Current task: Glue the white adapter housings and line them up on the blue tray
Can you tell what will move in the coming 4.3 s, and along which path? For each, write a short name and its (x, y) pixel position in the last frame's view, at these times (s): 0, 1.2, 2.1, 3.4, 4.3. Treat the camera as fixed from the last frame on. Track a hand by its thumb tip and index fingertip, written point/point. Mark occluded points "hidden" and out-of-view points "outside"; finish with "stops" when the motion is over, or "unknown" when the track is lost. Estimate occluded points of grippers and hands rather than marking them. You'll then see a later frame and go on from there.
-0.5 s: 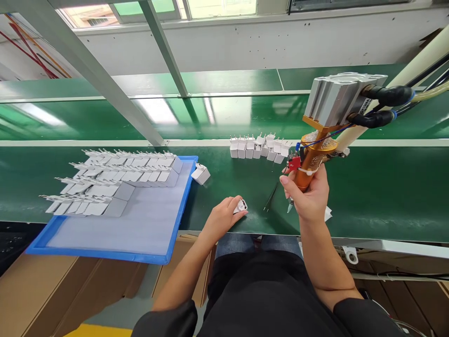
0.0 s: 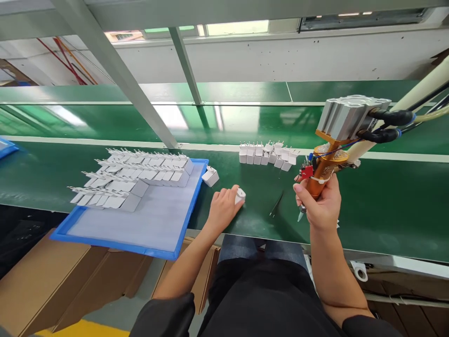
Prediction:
orange pneumatic glue dispenser: (327, 162) (328, 165) (327, 166) (325, 164) (296, 163)
white adapter housing: (239, 196) (161, 197) (149, 191) hidden hidden
white adapter housing: (210, 177) (149, 197) (138, 191) hidden hidden
white adapter housing: (243, 154) (243, 154) (243, 154) (243, 212) (258, 220)
left hand: (241, 200)/(238, 188) (168, 194)/(150, 181) (236, 165)/(229, 141) (240, 213)/(239, 204) (261, 227)/(259, 213)
right hand: (293, 185)/(307, 178) (299, 185)/(313, 180) (303, 189)/(309, 182) (298, 189)/(306, 183) (255, 196)/(276, 184)

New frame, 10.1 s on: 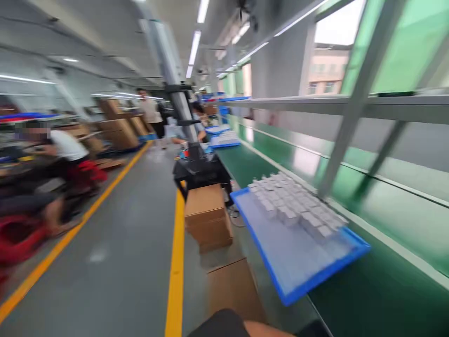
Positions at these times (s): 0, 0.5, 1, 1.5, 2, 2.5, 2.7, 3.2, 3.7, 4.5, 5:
white adapter housing: hidden hidden (375, 295) (340, 261) (278, 205) hidden hidden hidden hidden hidden hidden
white adapter housing: hidden hidden (402, 228) (402, 228) (402, 228) (402, 228) (396, 222) (378, 282) (398, 297) (410, 316) (422, 319)

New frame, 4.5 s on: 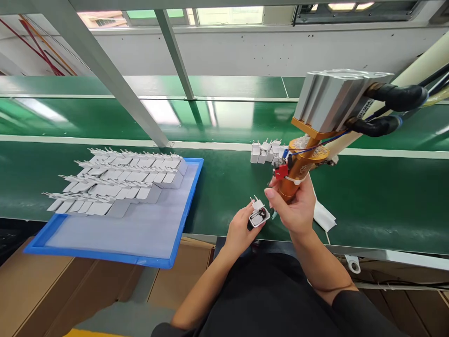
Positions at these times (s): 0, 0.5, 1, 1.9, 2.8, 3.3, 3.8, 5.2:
orange pneumatic glue dispenser: (303, 158) (299, 160) (300, 159) (304, 156) (332, 156) (334, 158) (335, 161) (331, 169)
white adapter housing: (258, 215) (259, 218) (261, 220) (260, 217) (237, 212) (238, 213) (241, 213) (209, 181)
white adapter housing: (255, 154) (255, 154) (255, 154) (255, 154) (255, 154) (255, 154) (255, 154) (242, 212)
left hand: (262, 222)/(259, 208) (263, 225)/(261, 212) (265, 227)/(262, 215) (268, 224)/(261, 215) (243, 214)/(243, 206) (238, 216)/(240, 198) (240, 217)/(237, 202) (245, 220)/(244, 195)
right hand: (264, 191)/(278, 183) (259, 187)/(274, 184) (254, 193)/(274, 183) (269, 195)/(276, 183) (292, 182)/(311, 175) (296, 182)/(311, 178) (299, 183)/(313, 182) (306, 192)/(315, 189)

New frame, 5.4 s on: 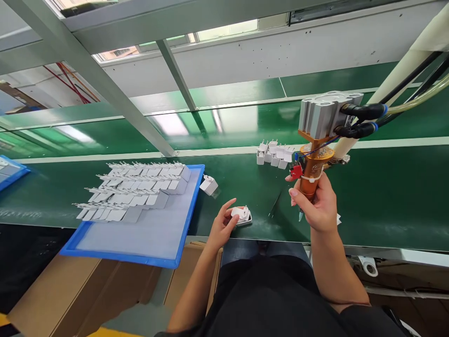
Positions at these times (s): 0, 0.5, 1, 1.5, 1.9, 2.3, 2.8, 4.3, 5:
orange pneumatic glue dispenser: (314, 163) (288, 161) (280, 165) (283, 166) (283, 165) (283, 165) (287, 161) (306, 163) (310, 168)
white adapter housing: (241, 216) (256, 226) (258, 224) (258, 225) (261, 226) (267, 227) (264, 219) (242, 219) (222, 191)
left hand: (239, 215)/(238, 201) (262, 241)/(253, 215) (261, 230)/(260, 215) (263, 232)/(261, 219) (265, 232)/(264, 219) (275, 230)/(270, 218) (270, 226)/(265, 216) (246, 219)/(244, 211) (227, 194)/(219, 184)
right hand: (289, 190)/(299, 182) (261, 194)/(270, 181) (244, 200)/(264, 185) (253, 195)/(263, 189) (245, 200)/(265, 188) (243, 200)/(259, 190) (259, 201)/(268, 187) (273, 188)/(286, 179) (284, 194)/(294, 185)

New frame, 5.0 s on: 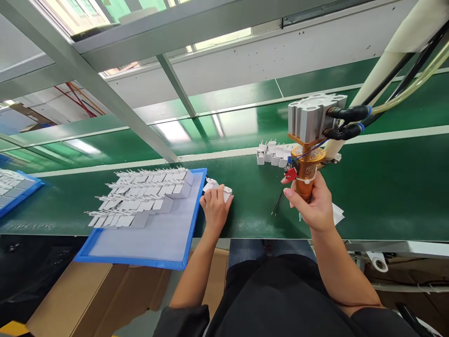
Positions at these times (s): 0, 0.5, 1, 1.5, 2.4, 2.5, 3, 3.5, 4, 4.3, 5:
orange pneumatic glue dispenser: (307, 165) (312, 166) (316, 169) (304, 164) (278, 164) (278, 164) (276, 163) (282, 163) (334, 137) (348, 119) (348, 119)
white adapter housing: (261, 155) (259, 155) (251, 206) (252, 216) (262, 223) (262, 223) (268, 226) (273, 221) (260, 229) (265, 231) (259, 224)
black tweezers: (277, 202) (277, 202) (277, 202) (277, 202) (277, 202) (277, 202) (277, 202) (277, 202) (277, 202) (277, 202) (273, 219)
left hand: (230, 196)/(222, 186) (265, 163)/(250, 142) (256, 215)/(251, 193) (251, 219)/(248, 208) (268, 228)/(265, 219) (269, 228)/(265, 219) (280, 227)/(273, 214) (282, 222)/(273, 214) (265, 228)/(264, 224) (271, 234)/(270, 226) (266, 225)/(260, 215)
right hand: (284, 192)/(293, 183) (293, 192)/(301, 188) (296, 196)/(304, 191) (284, 194)/(290, 184) (253, 192)/(263, 184) (252, 192)/(262, 184) (241, 199)/(258, 185) (253, 201)/(263, 186) (303, 177)/(332, 152) (295, 197)/(285, 185) (289, 224)/(275, 215)

